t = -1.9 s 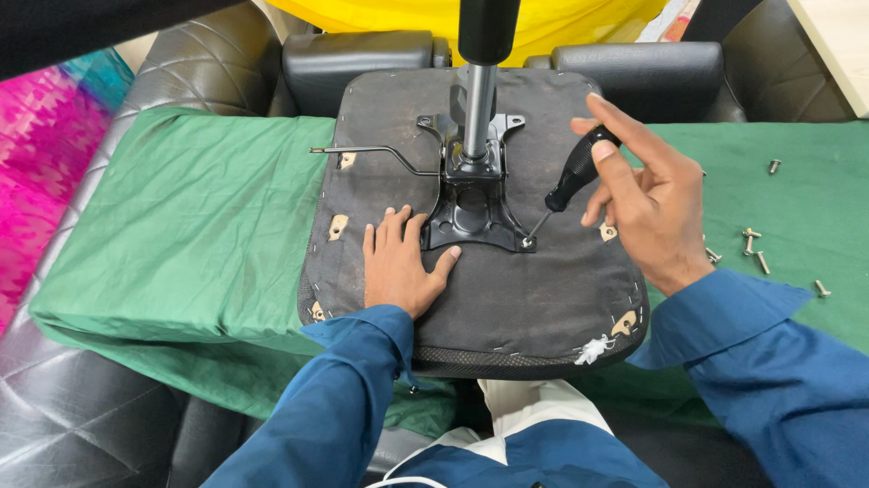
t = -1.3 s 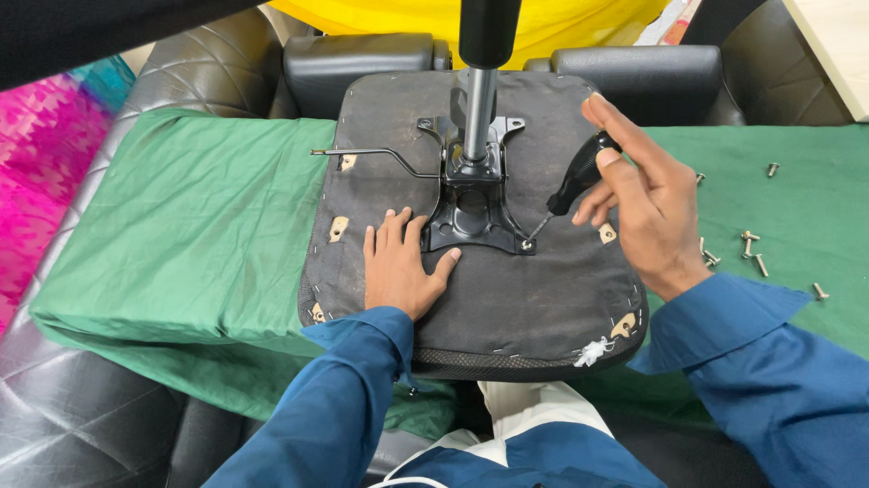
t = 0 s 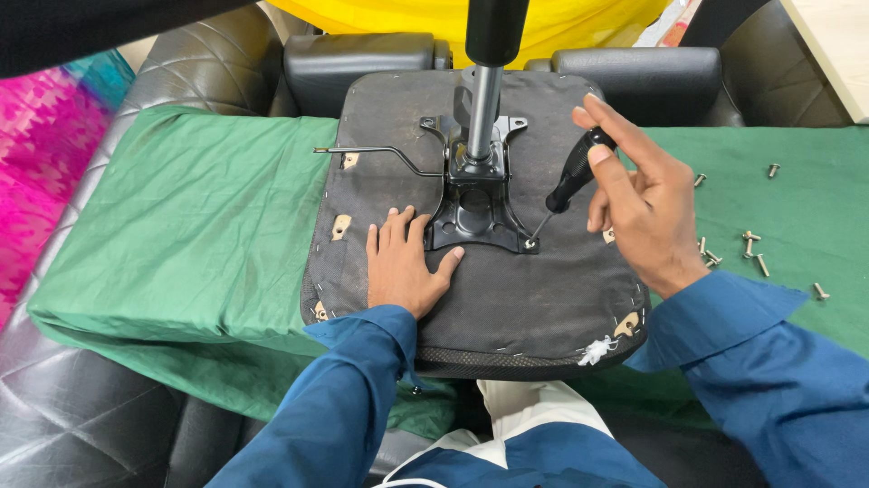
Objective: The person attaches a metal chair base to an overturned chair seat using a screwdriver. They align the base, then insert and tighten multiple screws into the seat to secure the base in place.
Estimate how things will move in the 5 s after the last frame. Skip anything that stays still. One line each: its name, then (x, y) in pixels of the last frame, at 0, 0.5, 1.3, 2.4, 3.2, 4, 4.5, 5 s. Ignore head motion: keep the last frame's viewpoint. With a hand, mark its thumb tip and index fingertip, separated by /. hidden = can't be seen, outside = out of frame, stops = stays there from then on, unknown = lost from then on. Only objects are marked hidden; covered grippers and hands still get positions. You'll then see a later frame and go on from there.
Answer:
right hand: (598, 157)/(590, 107) (612, 153)/(591, 106) (589, 158)/(581, 118) (603, 159)/(591, 106) (593, 154)/(583, 123) (573, 158)/(570, 133) (585, 154)/(579, 126) (600, 153)/(594, 113)

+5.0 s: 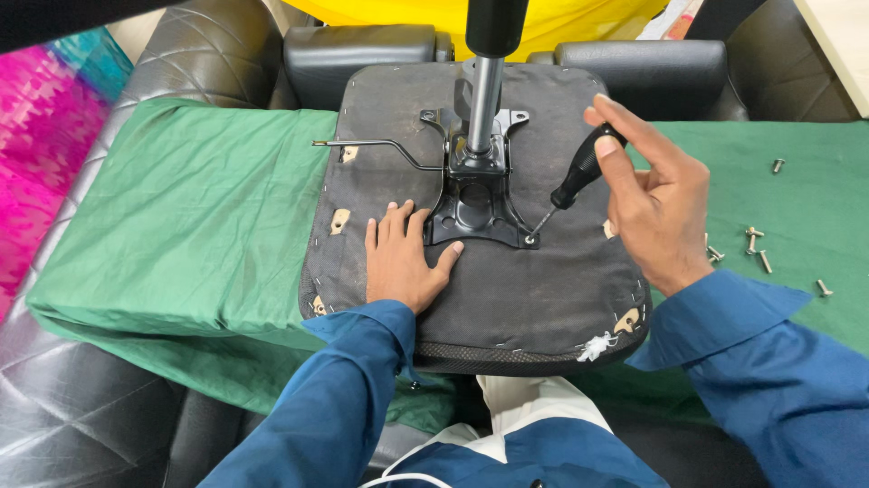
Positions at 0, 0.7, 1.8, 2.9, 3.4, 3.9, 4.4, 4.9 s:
right hand: (604, 147)/(598, 106) (588, 153)/(585, 120) (585, 154)/(590, 121) (581, 156)/(589, 117) (581, 152)/(586, 117) (580, 155)/(584, 123) (593, 153)/(589, 117) (600, 156)/(594, 108)

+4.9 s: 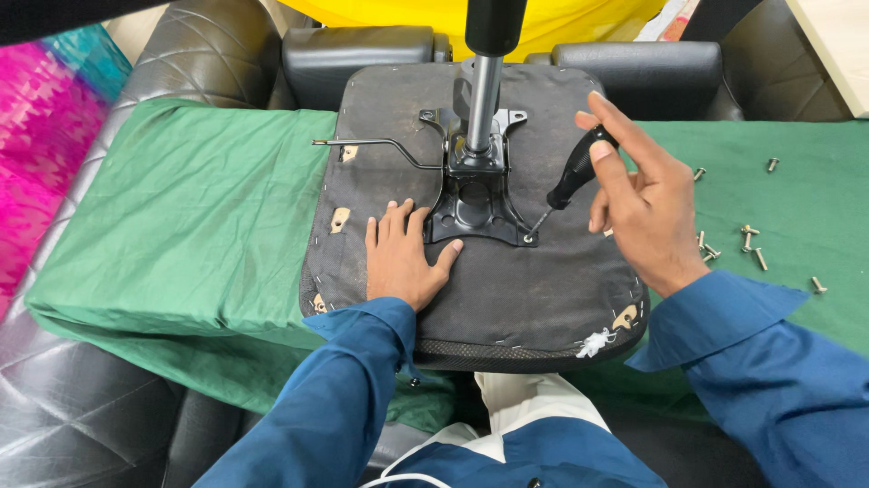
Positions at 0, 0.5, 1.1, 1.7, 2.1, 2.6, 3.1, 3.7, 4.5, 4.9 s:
black-handled screwdriver: (570, 180) (563, 181) (561, 185) (563, 182) (566, 178) (568, 172) (569, 175) (619, 182) (647, 257) (644, 260)
right hand: (599, 155)/(592, 108) (598, 153)/(583, 108) (588, 152)/(579, 115) (584, 152)/(584, 111) (584, 151)/(585, 108) (591, 157)/(592, 110) (586, 157)/(591, 108) (648, 131)/(671, 133) (656, 259)/(667, 264) (693, 244)/(704, 225)

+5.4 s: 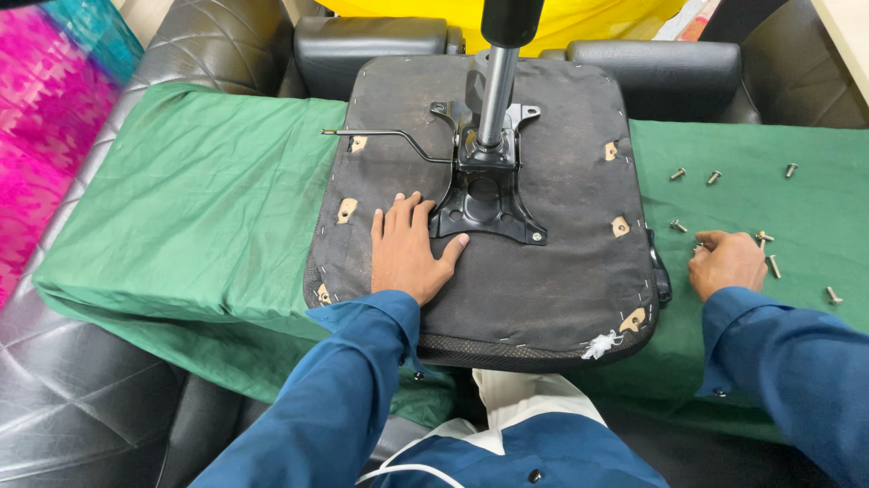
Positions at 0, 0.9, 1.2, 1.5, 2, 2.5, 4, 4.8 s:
black-handled screwdriver: (659, 268) (659, 268) (659, 268) (659, 268) (659, 268) hidden (652, 258) (659, 182)
silver screw: (706, 247) (490, 212) (429, 222) (411, 223) (408, 219) (417, 226) stops
left hand: (463, 240)/(428, 201) (441, 242)/(414, 208) (439, 241)/(416, 213) (438, 241)/(419, 213) (426, 225)/(417, 218) (432, 232)/(420, 229) stops
right hand: (703, 250)/(702, 236) (501, 203)/(500, 188) (443, 215)/(440, 201) (429, 219)/(429, 207) (429, 218)/(425, 205) (629, 210)/(644, 191) (653, 259)/(664, 254) (733, 160)/(753, 162)

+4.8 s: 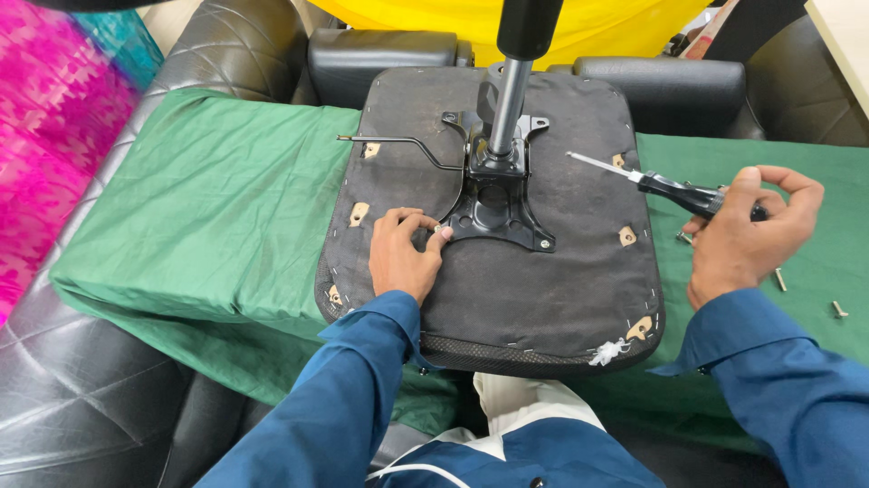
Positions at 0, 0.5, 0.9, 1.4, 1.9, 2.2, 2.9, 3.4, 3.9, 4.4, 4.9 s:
black-handled screwdriver: (672, 191) (581, 204) (565, 189) (521, 169) (504, 170) (502, 165) (472, 146) (462, 175) (440, 175) stops
right hand: (743, 172)/(763, 175) (592, 155)/(611, 145) (548, 179)/(592, 111) (514, 161)/(539, 111) (492, 175)/(515, 113) (495, 161)/(526, 98) (463, 145)/(490, 85) (448, 173)/(466, 112) (439, 166)/(421, 115) (450, 161)/(427, 112) (439, 171)/(415, 117)

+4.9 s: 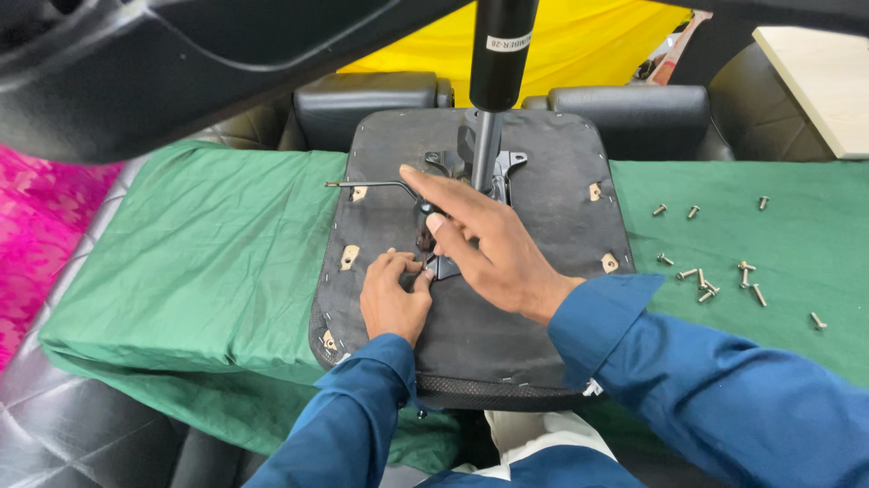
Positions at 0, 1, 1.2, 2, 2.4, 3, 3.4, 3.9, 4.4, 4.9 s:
right hand: (429, 225)/(404, 177) (424, 209)/(411, 178) (433, 208)/(411, 171) (425, 213)/(411, 183) (442, 209)/(418, 170) (449, 207)/(426, 173) (447, 206)/(428, 173) (438, 214)/(423, 184) (435, 214)/(424, 188) (432, 215)/(415, 195)

